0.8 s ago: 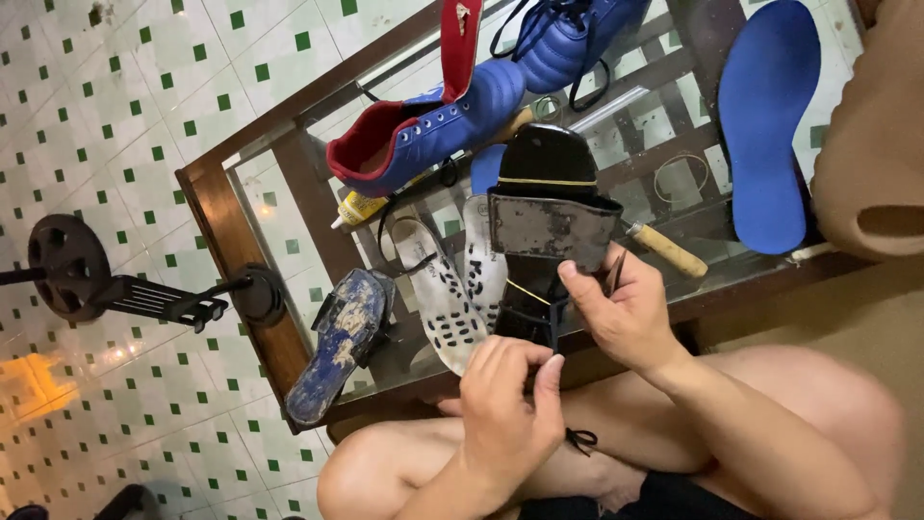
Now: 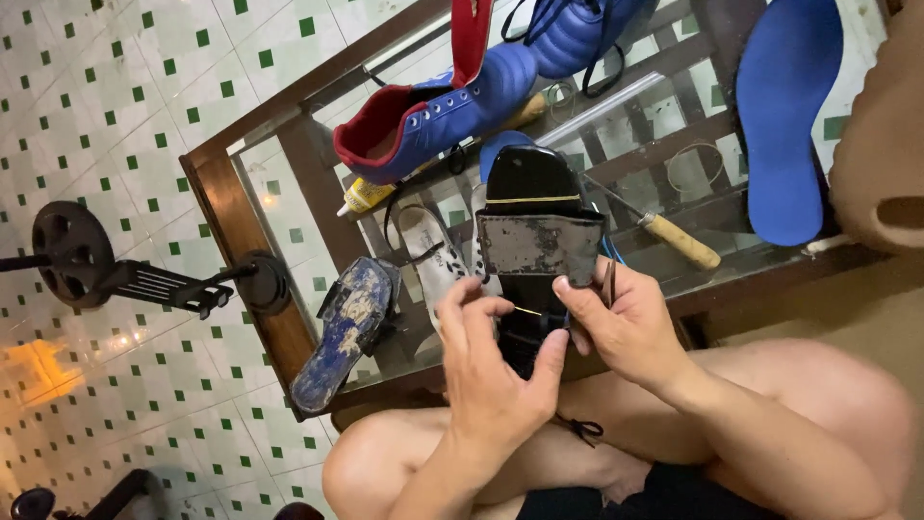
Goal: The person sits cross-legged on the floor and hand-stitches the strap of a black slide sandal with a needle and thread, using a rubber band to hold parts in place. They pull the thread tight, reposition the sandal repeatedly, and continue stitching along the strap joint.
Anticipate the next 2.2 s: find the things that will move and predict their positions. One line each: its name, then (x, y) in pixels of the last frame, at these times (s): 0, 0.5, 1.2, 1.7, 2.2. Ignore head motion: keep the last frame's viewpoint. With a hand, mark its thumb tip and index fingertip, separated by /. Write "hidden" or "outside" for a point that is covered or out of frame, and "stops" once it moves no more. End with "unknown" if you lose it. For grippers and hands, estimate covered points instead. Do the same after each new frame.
black slide sandal with worn gray strap: (536, 263) (521, 275) (534, 283) (510, 276) (517, 278)
yellow rubber band: (527, 311) (526, 321) (543, 336) (526, 319) (529, 326)
left hand: (550, 337)/(510, 310) (505, 321)/(499, 300) (515, 326)/(515, 311) (505, 325)/(492, 303) (549, 357)/(537, 350)
right hand: (566, 290)/(566, 301) (563, 334)/(563, 320) (566, 339)/(572, 334) (571, 329)/(567, 310) (559, 343)/(570, 339)

